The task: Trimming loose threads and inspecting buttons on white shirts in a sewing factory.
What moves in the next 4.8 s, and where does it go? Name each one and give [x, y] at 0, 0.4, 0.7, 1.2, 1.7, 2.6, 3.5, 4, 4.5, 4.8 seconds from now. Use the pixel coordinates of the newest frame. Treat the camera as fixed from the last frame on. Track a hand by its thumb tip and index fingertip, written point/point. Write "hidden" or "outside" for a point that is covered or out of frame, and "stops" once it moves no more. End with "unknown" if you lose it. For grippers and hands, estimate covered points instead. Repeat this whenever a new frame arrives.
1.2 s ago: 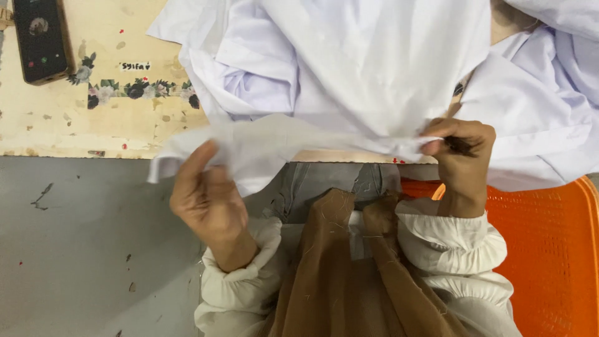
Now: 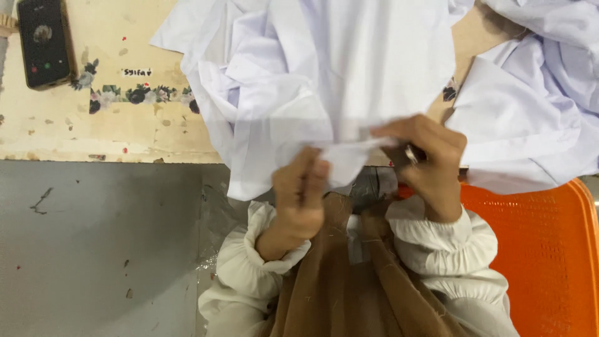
dark thread snips: [408, 154] [436, 130] [485, 150] [419, 178] [501, 150] [444, 173] [539, 138] [493, 116] [427, 157] [435, 167]
left hand: [325, 166]/[334, 149] [248, 130]/[246, 149] [255, 128]/[251, 144] [328, 158]/[292, 137] [274, 148]/[246, 149] [386, 177]/[382, 161] [201, 136]/[169, 131] [241, 145]/[207, 135] [220, 114]/[194, 102] [383, 174]/[389, 159]
right hand: [373, 138]/[376, 133] [404, 120]/[403, 123] [449, 135]/[440, 146] [378, 161]/[377, 165] [464, 116]/[476, 108] [403, 166]/[401, 163] [502, 136]/[492, 133] [465, 105]/[469, 95] [385, 158]/[389, 152] [392, 172]/[395, 156]

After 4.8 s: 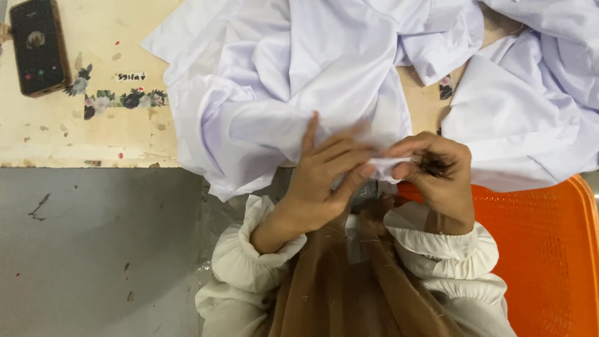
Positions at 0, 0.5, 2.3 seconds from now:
dark thread snips: [431, 167] [431, 190] [438, 185]
left hand: [376, 176]/[382, 160] [370, 169]/[372, 163] [358, 154]/[343, 186]
right hand: [387, 173]/[390, 156] [388, 164]/[386, 163] [407, 184]/[409, 155]

